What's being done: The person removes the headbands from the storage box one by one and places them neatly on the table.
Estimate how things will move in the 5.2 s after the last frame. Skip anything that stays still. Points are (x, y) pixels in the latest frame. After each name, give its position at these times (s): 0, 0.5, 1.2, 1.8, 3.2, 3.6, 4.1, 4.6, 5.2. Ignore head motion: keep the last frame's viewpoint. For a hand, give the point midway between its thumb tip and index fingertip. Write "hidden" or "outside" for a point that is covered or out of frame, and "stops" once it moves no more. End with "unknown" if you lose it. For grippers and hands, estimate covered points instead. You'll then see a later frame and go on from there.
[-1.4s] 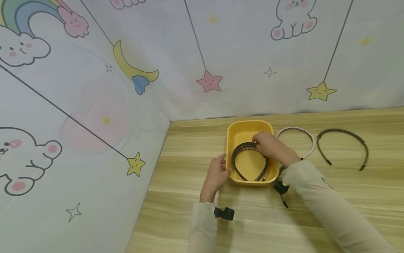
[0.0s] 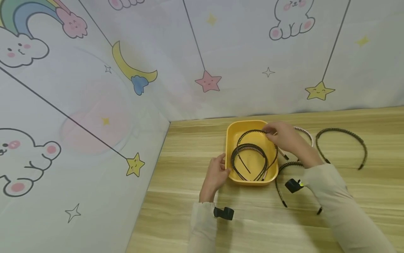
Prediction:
black toothed headband: (258, 150) (269, 153) (301, 160) (340, 179) hidden (356, 193) stops
right hand: (260, 132) (272, 133) (302, 140) (338, 158) unknown

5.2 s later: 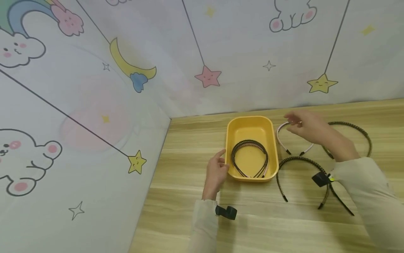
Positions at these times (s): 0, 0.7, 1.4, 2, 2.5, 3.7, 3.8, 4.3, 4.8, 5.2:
black toothed headband: (250, 158) (250, 158) (249, 159) (247, 155) (253, 148) (298, 203) (302, 210) (306, 232) (306, 236) (305, 235)
right hand: (281, 123) (246, 138) (251, 141) (247, 135) (255, 129) (296, 180) (300, 187) (306, 207) (307, 213) (306, 211)

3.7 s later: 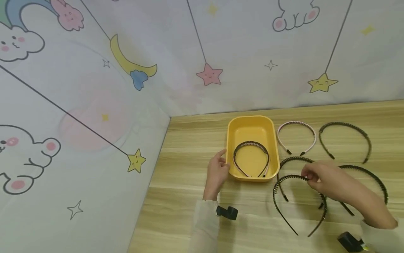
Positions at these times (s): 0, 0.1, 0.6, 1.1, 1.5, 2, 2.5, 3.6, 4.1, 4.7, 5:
black toothed headband: (300, 202) (304, 209) (308, 231) stops
black toothed headband: (251, 159) (251, 159) (251, 159) (251, 159) (251, 159) (251, 159) (251, 159) (251, 159) (250, 158) (254, 149) (258, 151)
right hand: (297, 179) (301, 186) (307, 206) (308, 212) (307, 210) (291, 172) (260, 139) (252, 142) (253, 142) (258, 132) (262, 132)

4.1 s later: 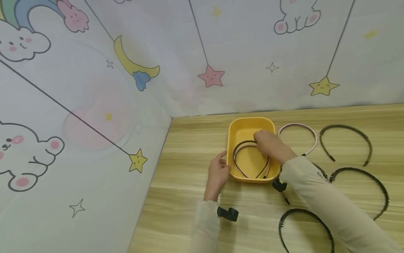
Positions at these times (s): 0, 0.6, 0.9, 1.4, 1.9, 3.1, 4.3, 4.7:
black toothed headband: (251, 159) (255, 151) (259, 152) (273, 157) (298, 176) hidden hidden hidden
right hand: (254, 143) (259, 133) (263, 133) (277, 139) (302, 156) unknown

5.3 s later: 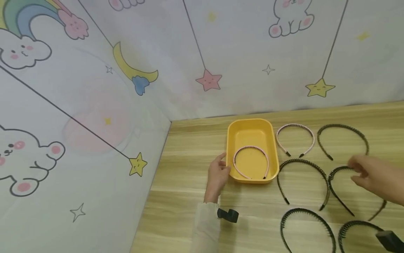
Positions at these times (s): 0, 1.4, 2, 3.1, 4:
pink toothed headband: (251, 162) (251, 162) (250, 162) (254, 149) (289, 146)
right hand: (344, 172) (247, 145) (250, 147) (257, 131) (293, 129)

